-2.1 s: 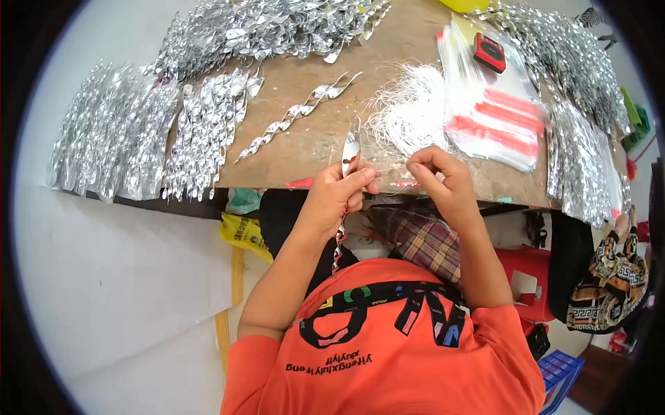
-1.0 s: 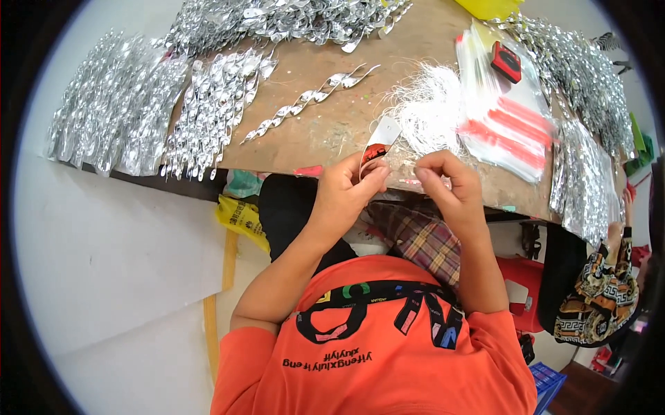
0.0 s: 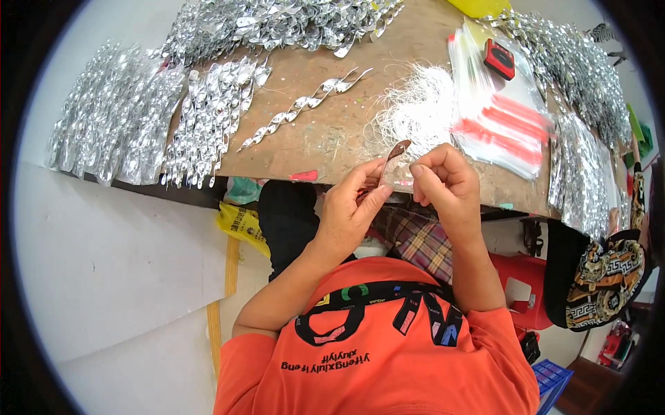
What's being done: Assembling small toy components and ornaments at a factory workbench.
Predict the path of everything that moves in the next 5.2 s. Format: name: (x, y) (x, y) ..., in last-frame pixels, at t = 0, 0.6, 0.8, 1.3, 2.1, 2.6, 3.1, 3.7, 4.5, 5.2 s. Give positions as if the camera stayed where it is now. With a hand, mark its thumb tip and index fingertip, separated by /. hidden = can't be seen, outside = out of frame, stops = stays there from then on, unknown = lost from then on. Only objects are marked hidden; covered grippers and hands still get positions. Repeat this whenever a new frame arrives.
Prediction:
silver spiral ornament: (378, 181) (375, 183) (375, 183) (381, 201) (371, 213) (397, 202) (457, 201) (440, 206) (284, 243) (356, 212)
thin white string: (407, 162) (405, 164) (406, 166) (410, 174) hidden hidden hidden (478, 198) (394, 176) (395, 190)
left hand: (388, 189)/(384, 165) (386, 190)/(382, 167) (385, 191)/(381, 166) (388, 210)/(390, 180) (367, 191)/(366, 192) (404, 208)/(402, 167) (456, 201)/(461, 195) (432, 205)/(456, 193) (352, 207)/(362, 182) (353, 219)/(367, 205)

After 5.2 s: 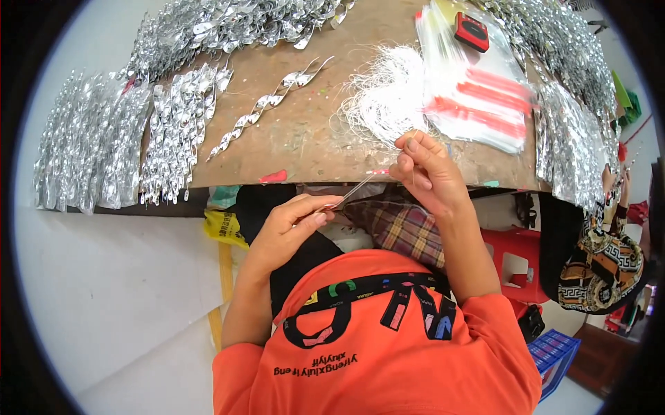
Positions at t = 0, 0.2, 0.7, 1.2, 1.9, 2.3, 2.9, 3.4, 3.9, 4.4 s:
silver spiral ornament: (328, 210) (319, 210) (339, 223) (277, 225) (280, 222) (276, 233) (278, 225) (262, 257) (272, 254) (263, 258)
thin white string: (366, 182) (363, 182) (373, 185) (373, 171) (363, 170) (360, 170) (351, 172) (360, 171) (362, 179) (365, 178)
left hand: (326, 217)/(339, 201) (317, 218)/(330, 201) (348, 230)/(363, 210) (354, 184)/(354, 181) (352, 183)/(352, 175) (345, 175)/(352, 168) (346, 178)/(345, 177) (343, 178)/(348, 177) (349, 179)/(353, 177) (348, 187)/(354, 184)
right hand: (412, 139)/(402, 143) (414, 140)/(403, 144) (400, 150)/(391, 157) (397, 158)/(392, 151) (374, 169)/(372, 161) (368, 172)/(367, 169) (363, 174)/(361, 165) (371, 174)/(367, 165) (371, 176)/(371, 172) (394, 147)/(390, 148)

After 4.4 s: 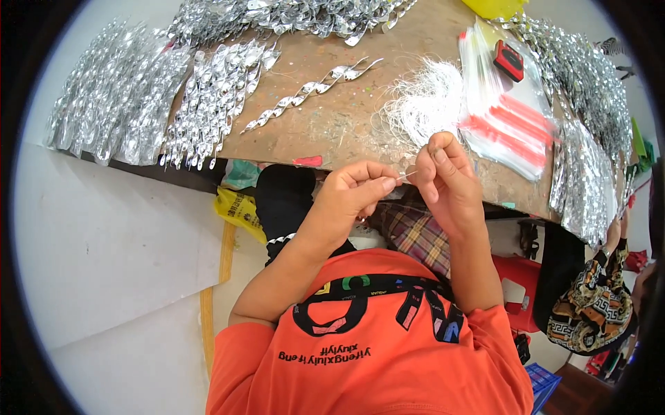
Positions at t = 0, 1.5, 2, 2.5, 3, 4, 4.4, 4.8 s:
silver spiral ornament: (291, 237) (197, 113) hidden hidden hidden hidden hidden hidden
silver spiral ornament: (308, 89) (308, 89) (308, 89) (300, 94) (324, 86) (383, 180) (378, 180) (384, 185)
silver spiral ornament: (311, 86) (311, 86) (311, 86) (291, 99) (324, 72) (305, 69) stops
left hand: (390, 181)/(394, 180) (228, 71)/(224, 65) (302, 77)/(300, 66) (343, 80)/(334, 76) (336, 82)/(326, 77) (387, 188)/(386, 166) (383, 186)/(388, 164) (385, 195)/(391, 171)
right hand: (439, 151)/(435, 151) (462, 149)/(458, 145) (451, 146)/(447, 142) (466, 154)/(463, 148) (424, 161)/(424, 159) (451, 163)/(457, 153) (447, 163)/(453, 151) (443, 168)/(442, 154)

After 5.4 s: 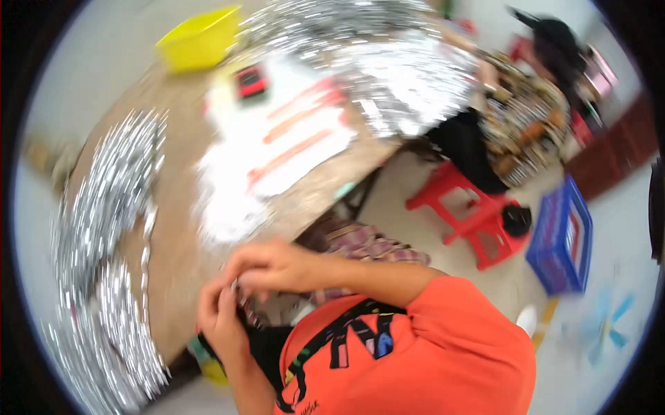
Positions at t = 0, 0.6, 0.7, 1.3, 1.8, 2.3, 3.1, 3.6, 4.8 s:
silver spiral ornament: (241, 301) (268, 268) (269, 271) (295, 279) (253, 324) (224, 354) (261, 344) hidden hidden
thin white string: hidden hidden hidden (288, 251) (275, 258) (241, 288) (269, 284) (285, 281) (296, 277)
left hand: (229, 288)/(229, 279) (248, 259)/(251, 254) (250, 260)/(253, 253) (276, 275)/(277, 254) (252, 300)/(252, 281) (241, 330)/(227, 311) (274, 342)/(271, 323) (277, 286)/(280, 286) (281, 285)/(282, 281)
right hand: (246, 282)/(234, 280) (276, 267)/(274, 264) (273, 270)/(273, 267) (301, 245)/(296, 244) (298, 236)/(295, 239) (250, 246)/(250, 248) (251, 292)/(251, 291) (284, 272)/(286, 273) (597, 334)/(615, 162)

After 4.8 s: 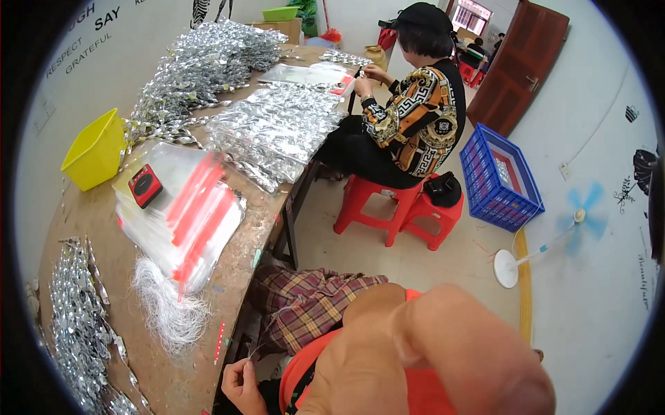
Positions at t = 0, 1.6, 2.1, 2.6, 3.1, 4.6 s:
thin white string: (253, 352) (257, 350) (258, 347) (262, 349) (247, 359) (215, 380)
left hand: (245, 364)/(245, 361) (252, 364)/(253, 364) (254, 363)/(255, 363) (257, 361)/(258, 362) (247, 364)/(251, 367) (222, 388)/(220, 380)
right hand: (470, 352)/(233, 273) (367, 277)/(365, 272) (385, 320)/(384, 319) (283, 311)/(270, 302) (253, 364)/(253, 358) (221, 376)/(218, 375)

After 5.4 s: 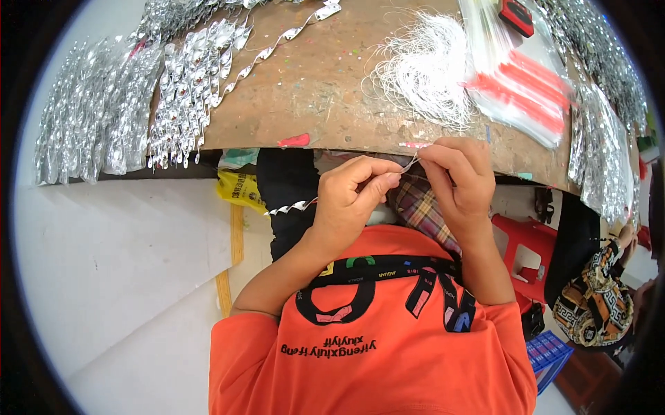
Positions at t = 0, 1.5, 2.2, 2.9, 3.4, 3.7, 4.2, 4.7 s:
silver spiral ornament: (309, 203) (307, 208) (304, 207) (305, 205) (297, 215) (302, 211) (299, 214) (298, 216)
thin white string: (409, 164) (402, 169) (394, 171) (389, 174) (398, 180) (395, 176) (403, 169) (392, 175)
right hand: (430, 159)/(430, 152) (410, 170)/(409, 164) (404, 178)/(403, 173) (400, 177)/(398, 169) (406, 175)/(402, 168) (403, 179)/(405, 172) (421, 167)/(422, 166) (402, 179)/(398, 168)

